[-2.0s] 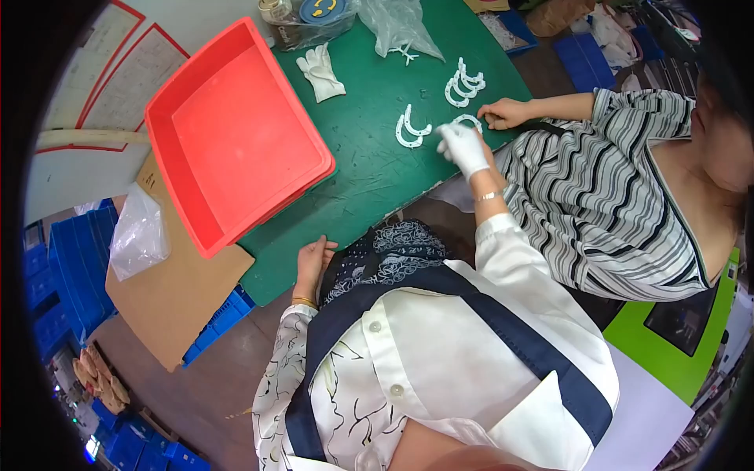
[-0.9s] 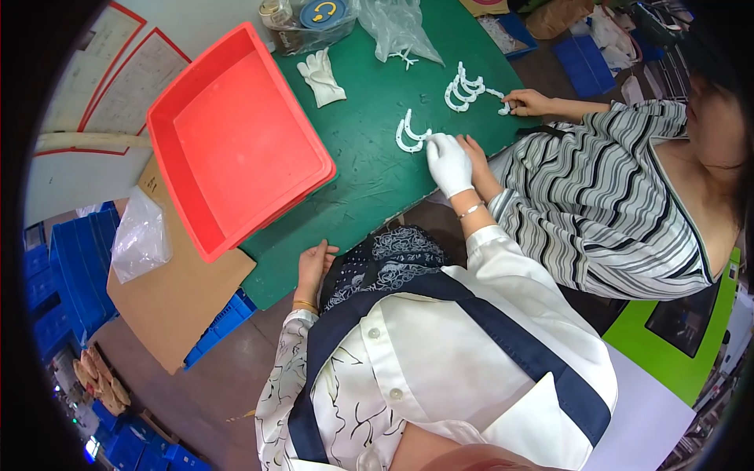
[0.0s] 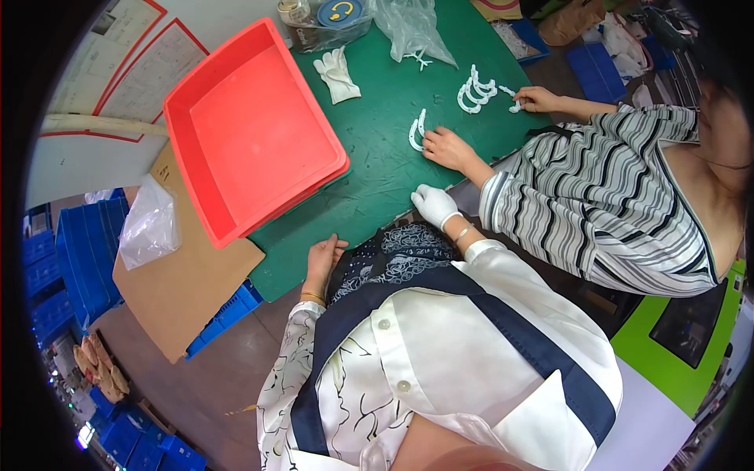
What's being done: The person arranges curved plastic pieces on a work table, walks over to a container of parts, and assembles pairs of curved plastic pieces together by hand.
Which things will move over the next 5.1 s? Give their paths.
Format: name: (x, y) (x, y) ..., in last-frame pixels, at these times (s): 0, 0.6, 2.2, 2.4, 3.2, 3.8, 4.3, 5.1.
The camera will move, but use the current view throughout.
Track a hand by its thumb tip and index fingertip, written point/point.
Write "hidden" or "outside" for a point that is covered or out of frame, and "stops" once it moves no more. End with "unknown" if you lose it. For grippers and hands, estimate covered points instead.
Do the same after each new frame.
white curved plastic piece: (412, 138) (412, 138) (412, 138) (412, 138) (412, 138) (412, 138) (408, 108) (399, 117)
white curved plastic piece: (422, 124) (422, 124) (422, 124) (422, 124) (422, 124) (422, 124) (418, 101) (421, 128)
right hand: (414, 194)/(420, 199) (413, 194)/(420, 199) (399, 195)/(406, 198) (400, 196)/(407, 198) (402, 197)/(409, 200) (408, 189)/(414, 192) (423, 143)/(435, 118) (398, 159)/(394, 157)

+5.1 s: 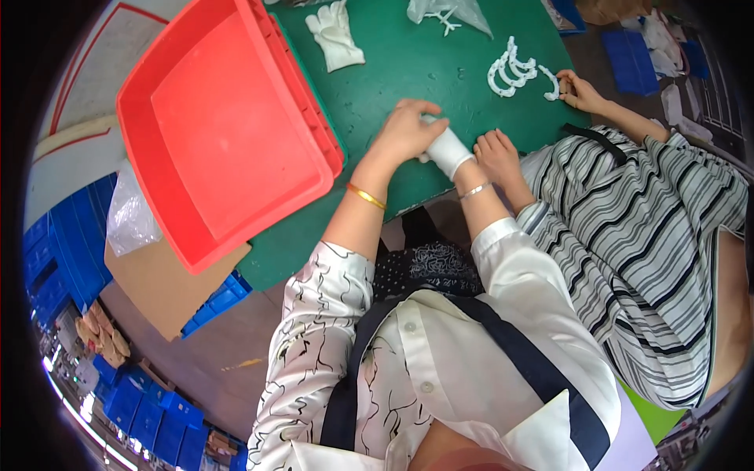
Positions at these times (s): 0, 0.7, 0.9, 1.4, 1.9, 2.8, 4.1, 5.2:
white curved plastic piece: (421, 110) (410, 111) (402, 121) (392, 137) stops
white curved plastic piece: (445, 122) (443, 139) (411, 128) stops
white curved plastic piece: (554, 80) (554, 80) (554, 80) (554, 80) (541, 73) (442, 108) (421, 111) (421, 111)
left hand: (428, 125)/(424, 109) (407, 123)/(403, 116) (406, 136)/(401, 117) (399, 147)/(387, 127) (385, 167)/(383, 151) (391, 159)/(393, 144) (361, 210)/(362, 208) (363, 201)/(365, 204)
right hand: (407, 140)/(403, 136) (449, 137)/(447, 141) (423, 135)/(424, 125) (498, 83)/(500, 78) (478, 144)/(486, 149) (437, 106)/(427, 102) (424, 168)/(438, 141) (418, 126)/(434, 109)

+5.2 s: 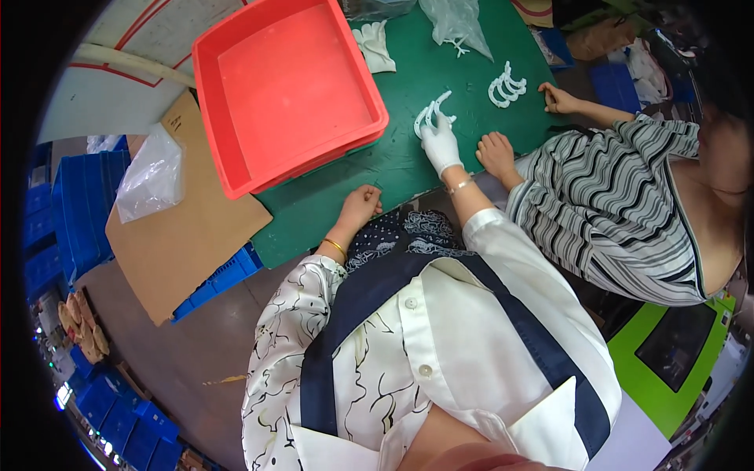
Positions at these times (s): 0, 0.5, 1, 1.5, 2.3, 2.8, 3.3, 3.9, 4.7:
right hand: (430, 128)/(443, 116) (450, 150)/(446, 153) (430, 140)/(450, 125) (403, 95)/(412, 82) (430, 127)/(431, 124) (495, 107)/(498, 101) (493, 92)/(504, 90) (503, 96)/(504, 96) (518, 95)/(518, 95)

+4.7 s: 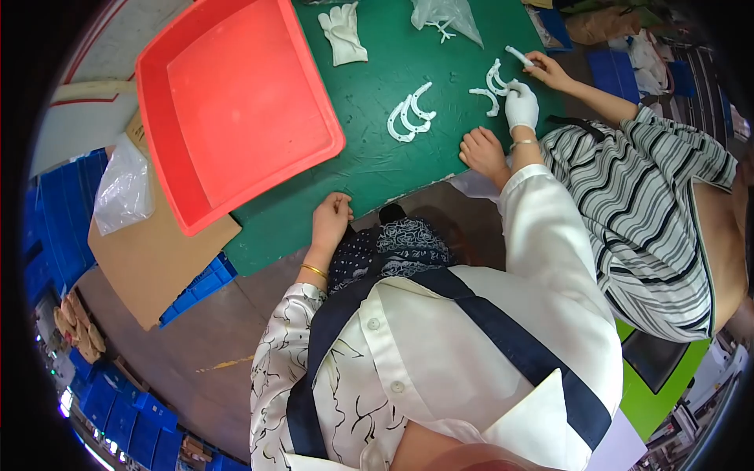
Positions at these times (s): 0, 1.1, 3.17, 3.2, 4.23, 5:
left hand: (344, 199)/(348, 200) (431, 252)/(416, 253) (514, 315)/(498, 312) (484, 261)/(471, 255) (334, 211)/(324, 212) (334, 211)/(324, 212)
right hand: (510, 86)/(510, 85) (424, 167)/(432, 143) (423, 179)/(432, 162) (423, 178)/(432, 161) (430, 165)/(436, 159) (432, 163)/(437, 156)

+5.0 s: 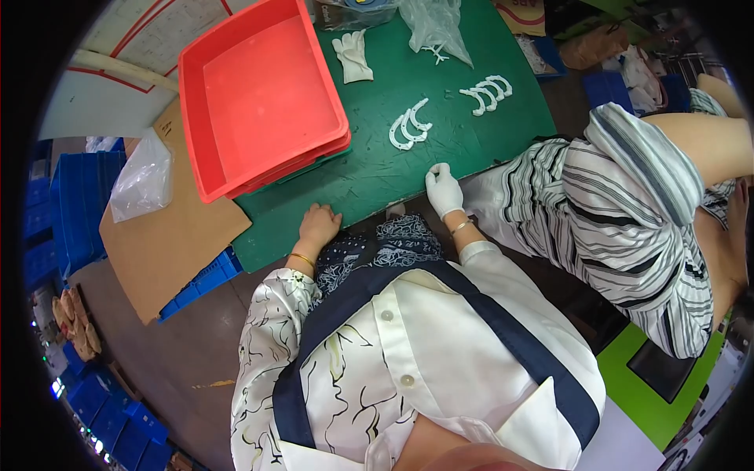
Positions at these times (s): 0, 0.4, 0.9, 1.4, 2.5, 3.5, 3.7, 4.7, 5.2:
left hand: (339, 217)/(330, 218) (339, 219)/(330, 220) (339, 220)/(328, 219) (340, 217)/(330, 217) (340, 217)/(330, 219) (339, 218)/(330, 219) (338, 218)/(329, 220) (403, 153)/(391, 138) (399, 158)/(390, 142)
right hand: (431, 174)/(436, 168) (470, 123)/(485, 115) (430, 186)/(438, 167) (455, 144)/(458, 136) (415, 145)/(424, 131) (432, 159)/(435, 156) (426, 151)/(430, 140) (419, 127)/(422, 124) (418, 138)/(421, 139)

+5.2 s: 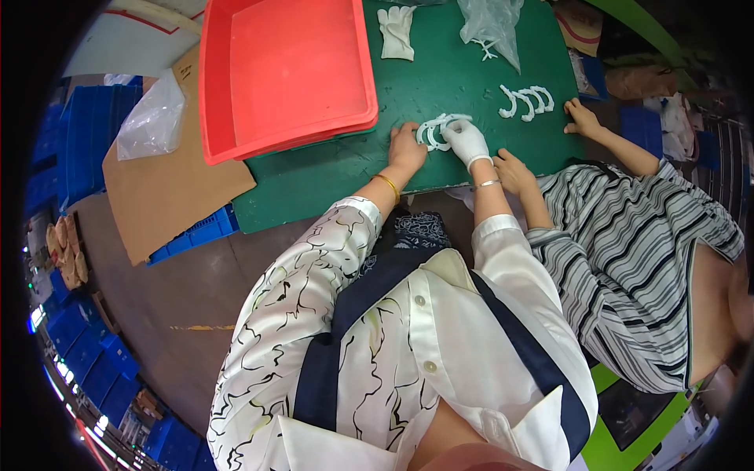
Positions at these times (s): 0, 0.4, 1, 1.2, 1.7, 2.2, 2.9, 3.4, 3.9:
white curved plastic piece: (421, 132) (425, 131) (440, 123) (441, 123) (416, 135) (413, 135) (402, 126) stops
left hand: (422, 146)/(416, 127) (427, 146)/(421, 129) (447, 134)/(446, 130) (442, 133)/(440, 131) (418, 136)/(419, 132) (414, 134)/(412, 132) (405, 142)/(388, 128) (400, 158)/(397, 141) (402, 148)/(402, 134)
right hand: (445, 130)/(448, 131) (443, 135)/(443, 134) (452, 136)/(447, 129) (468, 133)/(465, 129) (440, 135)/(455, 139) (441, 133)/(449, 131) (435, 151)/(435, 142) (426, 136)/(425, 135) (434, 137)/(437, 139)

